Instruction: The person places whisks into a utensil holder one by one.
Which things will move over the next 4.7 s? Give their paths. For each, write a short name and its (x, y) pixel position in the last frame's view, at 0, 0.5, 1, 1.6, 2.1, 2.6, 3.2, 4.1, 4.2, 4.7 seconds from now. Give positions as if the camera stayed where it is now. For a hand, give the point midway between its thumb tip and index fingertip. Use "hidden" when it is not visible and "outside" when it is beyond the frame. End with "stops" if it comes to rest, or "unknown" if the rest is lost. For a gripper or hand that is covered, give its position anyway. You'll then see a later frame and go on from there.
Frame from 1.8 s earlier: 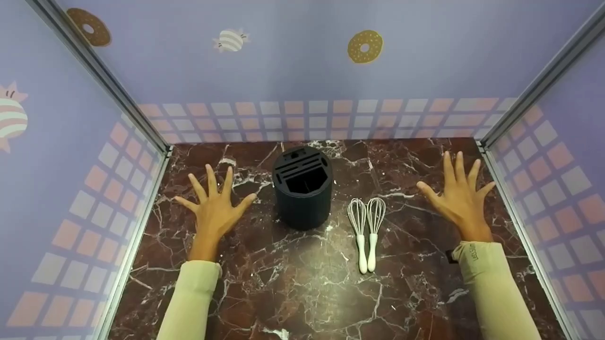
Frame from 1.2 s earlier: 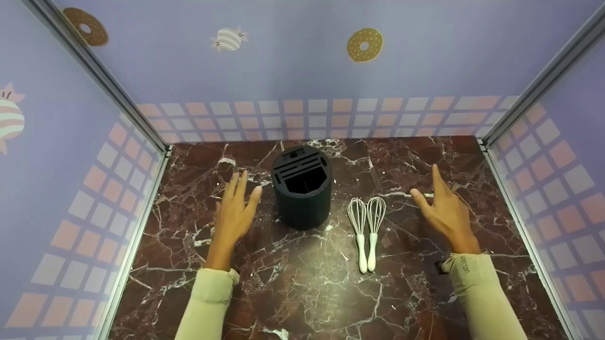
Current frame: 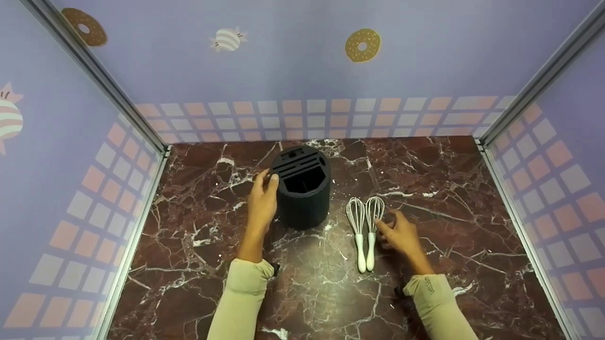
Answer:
white whisk: (372, 233) (372, 234) (377, 231) (367, 204) (349, 173) (326, 153) (311, 153) (300, 175) (299, 177) (296, 183)
right hand: (377, 211) (370, 223) (375, 223) (364, 196) (346, 167) (322, 147) (308, 147) (296, 157) (293, 162) (288, 173)

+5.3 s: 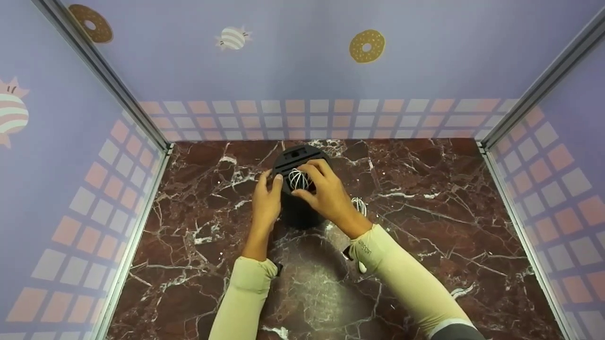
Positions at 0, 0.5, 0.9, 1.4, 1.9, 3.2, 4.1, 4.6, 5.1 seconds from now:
white whisk: (360, 236) (360, 236) (360, 236) (360, 236) (360, 236) (361, 236) (349, 207) (346, 177) (347, 148)
right hand: (293, 176) (299, 175) (348, 167) (375, 189) (364, 214) (355, 229) (345, 197) (342, 169) (344, 139)

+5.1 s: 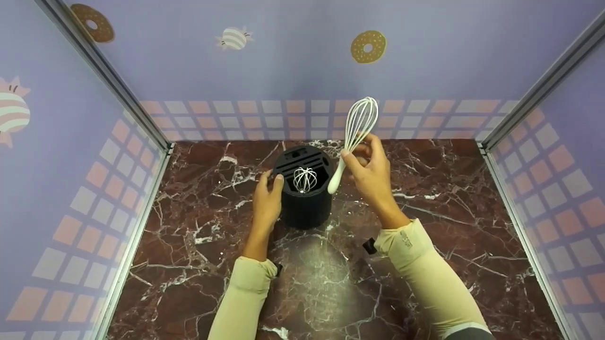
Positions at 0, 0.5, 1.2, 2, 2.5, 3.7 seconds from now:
white whisk: (349, 148) (342, 141) (330, 159) (329, 165) (325, 166) (318, 175)
right hand: (345, 140) (338, 135) (331, 150) (330, 145) (321, 153) (313, 168)

